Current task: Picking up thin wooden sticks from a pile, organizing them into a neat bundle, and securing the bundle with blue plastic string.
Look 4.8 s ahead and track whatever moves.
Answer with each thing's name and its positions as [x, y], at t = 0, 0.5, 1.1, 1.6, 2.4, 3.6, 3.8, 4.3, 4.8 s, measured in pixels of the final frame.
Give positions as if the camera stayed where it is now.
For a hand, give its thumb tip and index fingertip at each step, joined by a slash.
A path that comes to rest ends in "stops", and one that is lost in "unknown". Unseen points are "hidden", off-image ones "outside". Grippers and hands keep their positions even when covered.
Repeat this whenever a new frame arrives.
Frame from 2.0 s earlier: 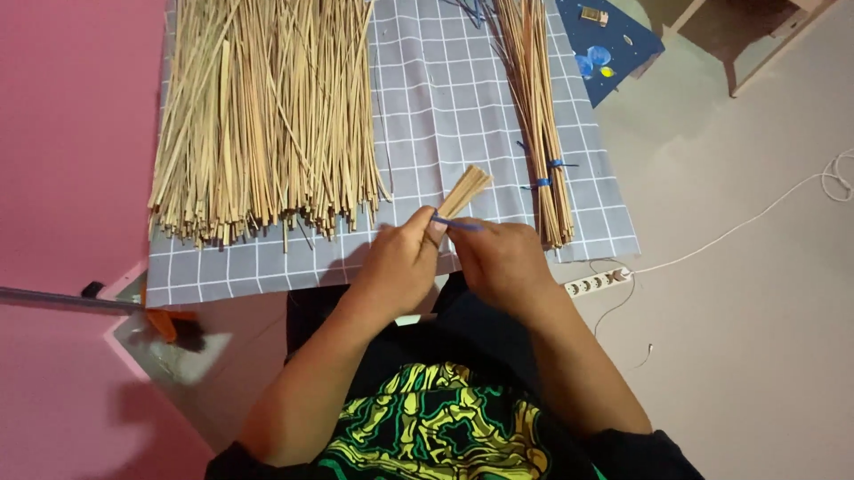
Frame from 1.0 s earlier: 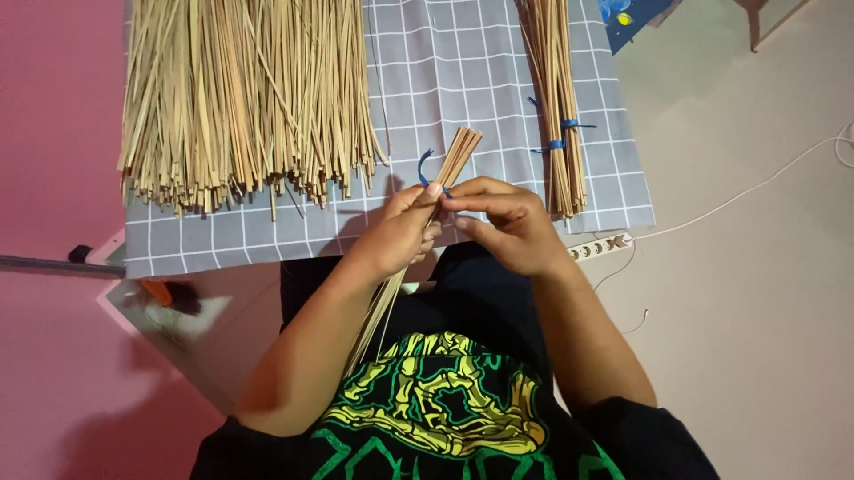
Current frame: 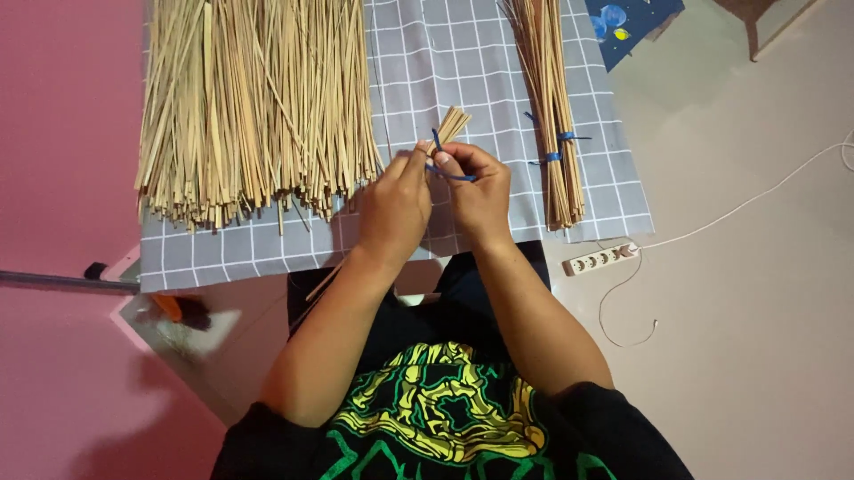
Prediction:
bundle of wooden sticks: [398, 197] [417, 209] [416, 256] [403, 267] [405, 257] [393, 241] [398, 238] [403, 237] [407, 239]
blue plastic string: [439, 160] [438, 177] [444, 209] [434, 201] [431, 163] [416, 166] [422, 156] [426, 162] [436, 168]
left hand: [420, 176]/[425, 143] [431, 189]/[441, 184] [434, 210]/[443, 199] [435, 202]/[439, 197] [435, 192]/[444, 186] [427, 164]/[430, 159] [427, 164]/[432, 164] [432, 167]/[439, 165] [432, 175]/[426, 149]
right hand: [436, 157]/[437, 151] [438, 177]/[442, 171] [440, 179]/[437, 184] [427, 171]/[425, 167] [457, 150]/[422, 96] [438, 173]/[445, 179] [435, 165]/[437, 178] [442, 170]/[442, 187] [447, 183]/[450, 165]

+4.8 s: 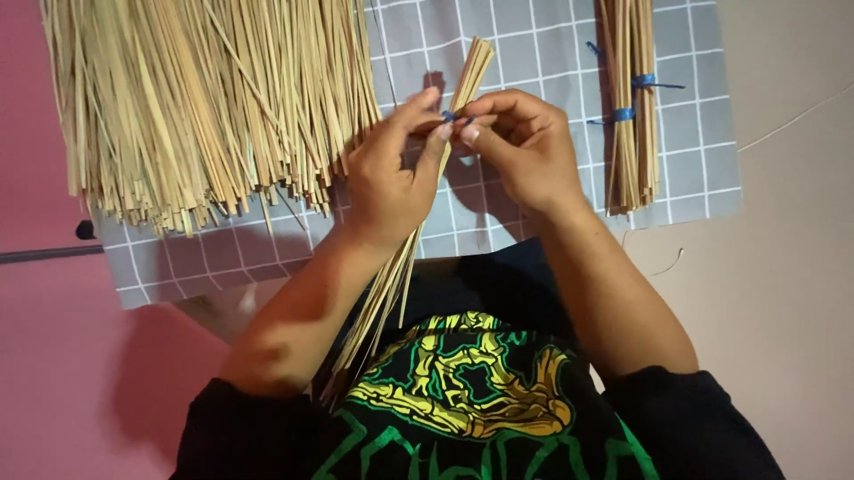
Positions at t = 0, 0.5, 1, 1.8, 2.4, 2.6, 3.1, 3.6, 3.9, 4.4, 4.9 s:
blue plastic string: [450, 117] [461, 126] [461, 123] [449, 141] [454, 131] [458, 123] [455, 131] [447, 119] [452, 131] [453, 128] [454, 125]
left hand: [445, 130]/[435, 97] [452, 138]/[460, 129] [454, 138]/[453, 123] [439, 149]/[447, 146] [441, 134]/[451, 124] [441, 131]/[462, 104] [439, 141]/[447, 134] [410, 96]/[417, 94] [421, 121]/[409, 147] [420, 98]/[425, 127] [424, 107]/[421, 119]
right hand: [466, 134]/[470, 108] [470, 133]/[468, 120] [473, 130]/[467, 118] [464, 152]/[456, 138] [473, 146]/[465, 135] [474, 139]/[464, 131] [474, 146]/[463, 140] [484, 153]/[469, 144] [483, 144]/[464, 131] [489, 146]/[464, 131] [497, 139]/[473, 112]

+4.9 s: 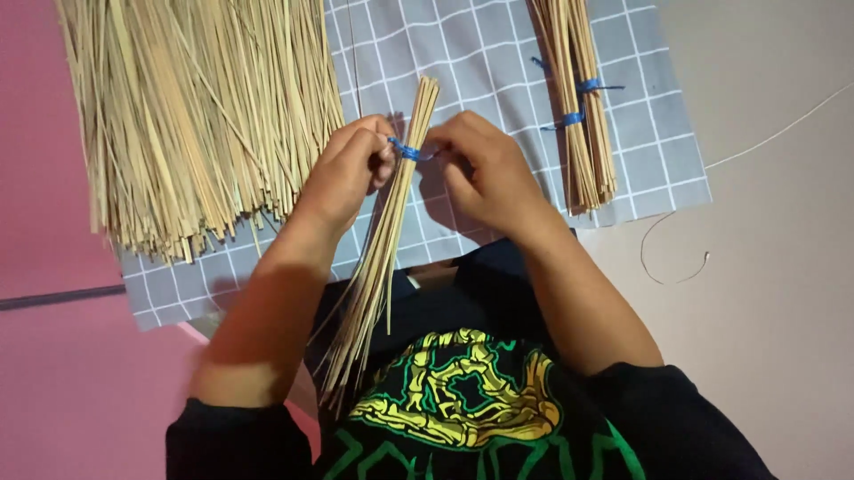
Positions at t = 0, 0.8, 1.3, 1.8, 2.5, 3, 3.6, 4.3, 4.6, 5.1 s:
bundle of wooden sticks: [384, 237] [590, 5] outside outside outside outside stops
blue plastic string: [410, 152] [752, 71] [572, 78] [559, 95] [560, 97] [525, 95] stops
left hand: [386, 138]/[384, 149] [191, 214]/[243, 199] [321, 210]/[326, 199] [323, 217]/[329, 213] [324, 212]/[327, 208] [325, 213]/[329, 208] [328, 216]/[329, 213] [324, 217]/[325, 212] [325, 216]/[325, 211] [196, 47]/[157, 64]
right hand: [455, 161]/[427, 139] [712, 73]/[752, 21] [586, 82]/[617, 30] [573, 98]/[593, 55] [544, 126]/[610, 62] [591, 187]/[616, 125] [583, 162]/[574, 130] [587, 152]/[548, 135] [568, 178]/[544, 153] [456, 255]/[440, 242]

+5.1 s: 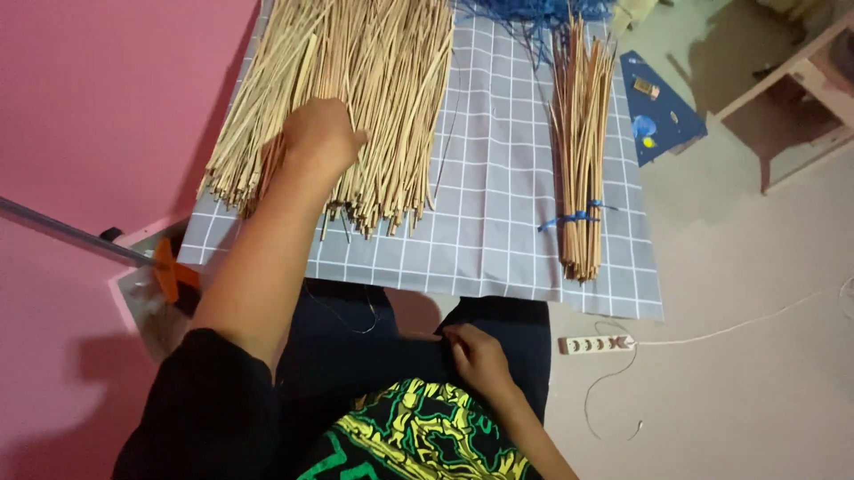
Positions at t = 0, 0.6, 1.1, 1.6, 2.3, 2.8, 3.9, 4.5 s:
small bunch of thin wooden sticks: hidden hidden hidden [424, 279] [488, 185] [496, 182] [553, 192] [509, 217]
left hand: [364, 134]/[332, 132] [330, 118]/[334, 120] [333, 211]/[352, 200] [335, 184]/[338, 187] [328, 126]/[310, 106] [316, 135]/[311, 153] [373, 206]/[379, 196] [439, 292]/[447, 291]
right hand: [457, 348]/[446, 332] [451, 345]/[444, 333] [465, 355]/[467, 344] [499, 354]/[489, 340] [518, 329]/[505, 320] [520, 329]/[506, 320] [488, 302]/[484, 289] [465, 294]/[464, 284]

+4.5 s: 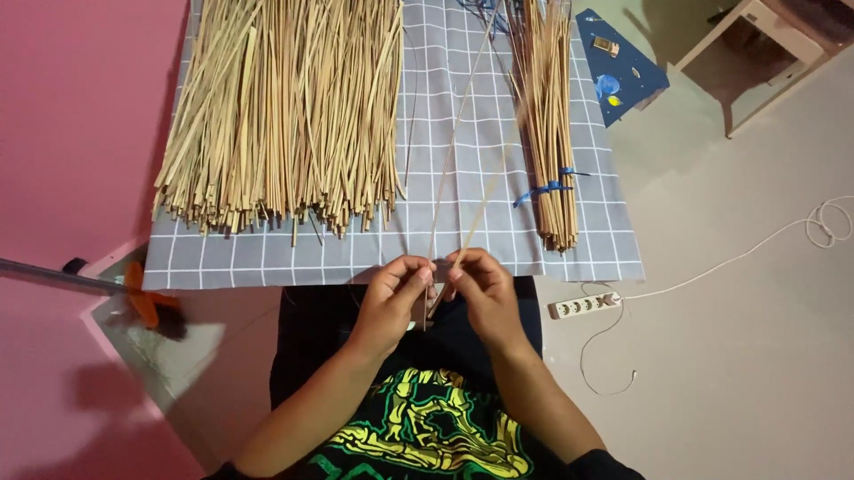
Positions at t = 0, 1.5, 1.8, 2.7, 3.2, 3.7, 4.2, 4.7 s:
small bunch of thin wooden sticks: [491, 187] [375, 196] [575, 143] [567, 145] [529, 152] [529, 157] [452, 179] [365, 204]
thin wooden stick: hidden hidden hidden hidden [397, 168] [418, 155] [407, 234] hidden
left hand: [427, 270]/[435, 268] [302, 222]/[296, 208] [358, 176]/[351, 171] [358, 125]/[360, 120] [397, 243]/[405, 230] [406, 246]/[418, 254] [338, 258]/[350, 245] [326, 181]/[302, 150]
right hand: [454, 270]/[452, 259] [511, 295]/[500, 290] [543, 268]/[516, 259] [510, 282]/[495, 273] [497, 258]/[484, 248] [497, 265]/[483, 253] [616, 215]/[594, 202] [487, 275]/[471, 279]

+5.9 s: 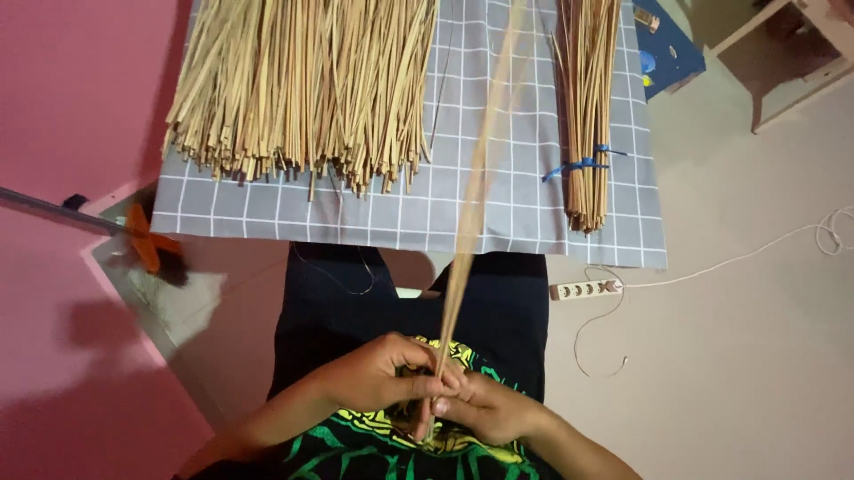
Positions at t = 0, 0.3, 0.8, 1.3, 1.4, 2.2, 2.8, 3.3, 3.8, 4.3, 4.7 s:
small bunch of thin wooden sticks: [470, 220] [349, 143] [302, 115] [362, 103] [391, 92] [451, 85] [329, 79] [337, 54] [453, 3] [458, 49] [473, 74]
thin wooden stick: hidden hidden hidden [449, 60] [481, 79] hidden hidden hidden hidden hidden hidden
thin wooden stick: hidden hidden hidden hidden hidden hidden hidden [470, 68] [504, 95] [488, 86] [482, 97]
left hand: [441, 386]/[449, 390] [373, 238]/[390, 243] [335, 223]/[346, 239] [373, 197]/[384, 215] [405, 176]/[408, 195] [438, 168]/[442, 194] [376, 173]/[384, 204] [379, 170]/[385, 207] [448, 147]/[459, 170] [471, 157]/[463, 176] [467, 166]/[463, 184]
right hand: [435, 402]/[415, 401] [426, 293]/[421, 316] [379, 140]/[393, 156] [455, 135]/[444, 127] [463, 166]/[454, 147] [441, 215]/[442, 202] [407, 130]/[422, 135] [452, 149]/[455, 143] [470, 179]/[475, 168] [458, 185]/[463, 178] [462, 179]/[467, 174]

